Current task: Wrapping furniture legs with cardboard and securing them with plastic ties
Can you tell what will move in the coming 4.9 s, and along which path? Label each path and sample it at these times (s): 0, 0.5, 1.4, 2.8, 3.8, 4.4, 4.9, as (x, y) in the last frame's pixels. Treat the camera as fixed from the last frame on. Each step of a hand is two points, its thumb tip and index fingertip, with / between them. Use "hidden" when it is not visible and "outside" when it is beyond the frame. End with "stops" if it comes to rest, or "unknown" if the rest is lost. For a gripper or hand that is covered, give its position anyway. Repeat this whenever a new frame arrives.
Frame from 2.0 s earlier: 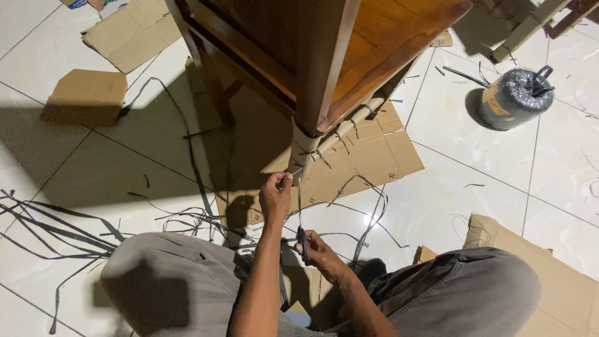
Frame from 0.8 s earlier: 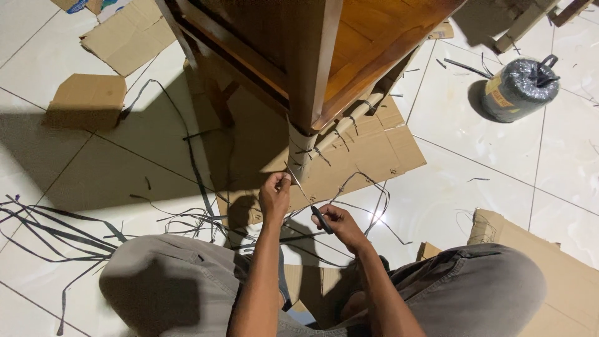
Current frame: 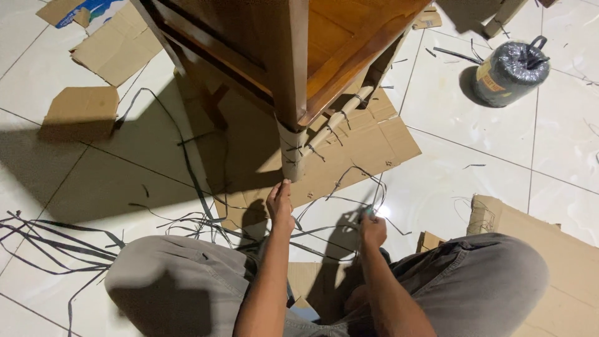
scissors with dark green handles: (373, 205) (386, 212) (393, 202) stops
thin black plastic tie strand: (286, 185) (298, 184) (305, 206) (287, 194) (289, 193) (299, 193) (294, 200)
left hand: (287, 181)/(289, 184) (299, 181)/(301, 184) (290, 181)/(291, 182) (279, 202)/(272, 203) (270, 201)/(266, 207) (291, 196)/(289, 195) (297, 195)/(297, 197)
right hand: (362, 215)/(367, 219) (381, 209)/(377, 216) (318, 212)/(319, 213) (307, 182)/(303, 175) (305, 197)/(303, 192) (308, 208)/(304, 198) (295, 225)/(290, 223)

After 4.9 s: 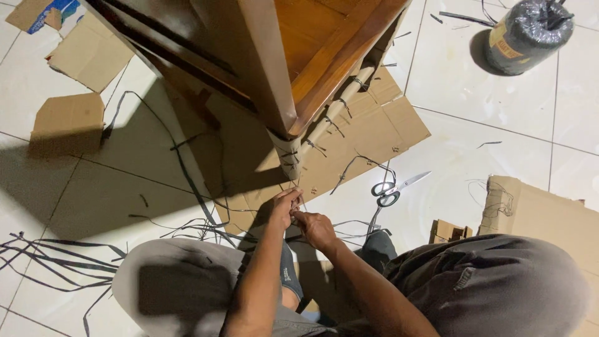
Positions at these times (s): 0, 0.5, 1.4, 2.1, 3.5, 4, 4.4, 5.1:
left hand: (299, 189)/(299, 190) (299, 191)/(296, 191) (291, 199)/(291, 192) stops
right hand: (299, 222)/(294, 220) (309, 208)/(312, 205) (306, 205)/(302, 200) (304, 205)/(301, 199) (301, 197)/(300, 195) (304, 192)/(302, 203) (297, 195)/(294, 200) (297, 190)/(299, 186)

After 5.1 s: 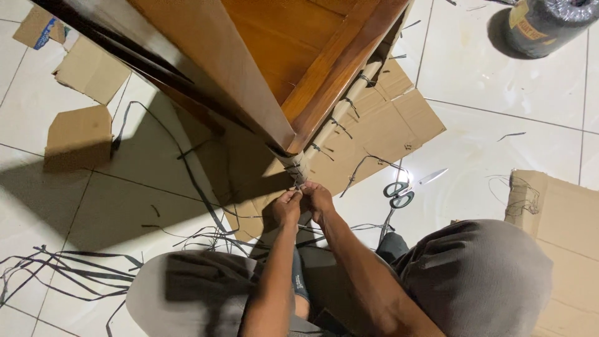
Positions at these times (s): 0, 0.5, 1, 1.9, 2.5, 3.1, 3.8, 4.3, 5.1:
left hand: (299, 193)/(298, 192) (299, 197)/(298, 194) (299, 193)/(297, 193) (293, 193)/(289, 192) (292, 197)/(291, 195) (293, 196)/(292, 193) (291, 197)/(290, 193) (290, 194)/(289, 192) (275, 188)/(273, 190)
right hand: (304, 188)/(306, 183) (299, 190)/(305, 182) (307, 191)/(306, 191) (303, 188)/(306, 185) (297, 190)/(301, 189) (294, 190)/(294, 188) (292, 190)/(291, 189) (305, 185)/(303, 187) (311, 177)/(312, 180)

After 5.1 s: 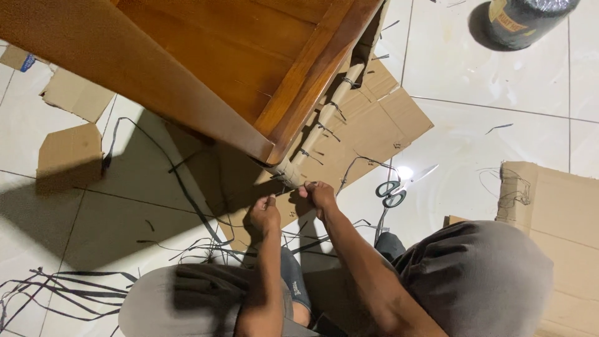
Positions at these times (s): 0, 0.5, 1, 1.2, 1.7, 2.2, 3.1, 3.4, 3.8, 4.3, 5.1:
thin black plastic tie strand: (285, 192) (290, 190) (294, 191) (298, 197) (298, 196) (294, 196) (292, 190) stops
left hand: (272, 195)/(270, 197) (277, 197)/(276, 197) (284, 205)/(284, 205) (301, 203)/(300, 204) (306, 204)/(304, 205) (296, 203)/(296, 203) (292, 192)/(287, 193) (295, 190)/(285, 193) (297, 189)/(293, 194) (294, 191)/(292, 196) (292, 191)/(290, 193)
right hand: (307, 183)/(308, 185) (310, 182)/(311, 186) (312, 187)/(312, 190) (306, 200)/(306, 202) (305, 196)/(305, 201) (301, 196)/(298, 193) stops

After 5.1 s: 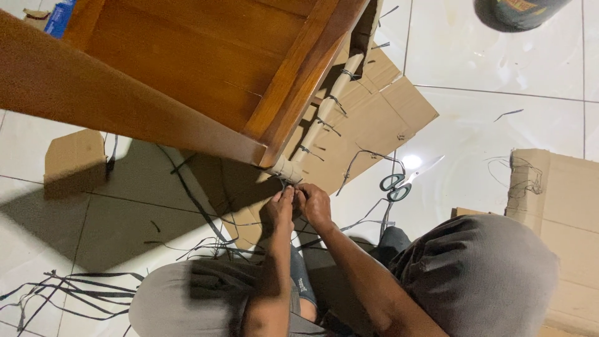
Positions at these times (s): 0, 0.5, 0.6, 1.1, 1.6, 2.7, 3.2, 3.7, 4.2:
thin black plastic tie strand: (291, 186) (292, 190) (292, 188) (295, 187) (295, 186) (304, 195) (302, 198) (299, 190) (295, 185)
right hand: (298, 193)/(297, 189) (300, 194)/(299, 190) (301, 194)/(299, 191) (304, 191)/(300, 191) (306, 193)/(302, 192) (309, 201)/(307, 202) (307, 205)/(307, 208) (325, 207)/(325, 208) (399, 181)/(401, 180)

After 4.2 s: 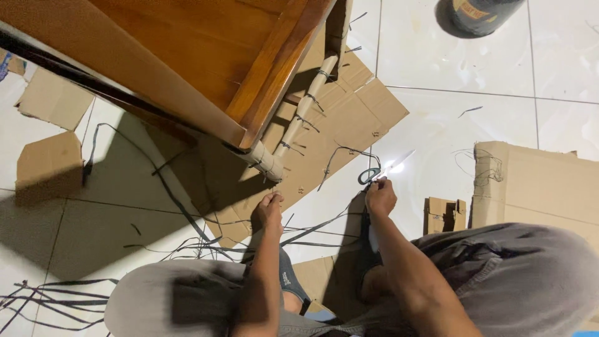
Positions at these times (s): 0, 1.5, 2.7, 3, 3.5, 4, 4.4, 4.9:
scissors with dark green handles: (382, 173) (320, 211) (303, 208) (304, 207) (313, 208) (370, 182) (374, 189) (374, 189)
thin black plastic tie strand: (277, 190) (277, 190) (277, 191) (277, 191) (277, 195) (285, 196) (305, 186) (290, 203)
left hand: (280, 196)/(277, 191) (277, 190)/(277, 191) (278, 192)/(278, 192) (279, 193)/(280, 192) (278, 196)/(277, 195) (286, 194)/(285, 193) (304, 185)/(306, 184) (254, 184)/(256, 185)
right hand: (374, 183)/(377, 182) (328, 215)/(325, 211) (309, 214)/(307, 206) (310, 214)/(307, 207) (321, 216)/(318, 204) (365, 194)/(374, 192) (343, 188)/(346, 184) (310, 199)/(308, 205)

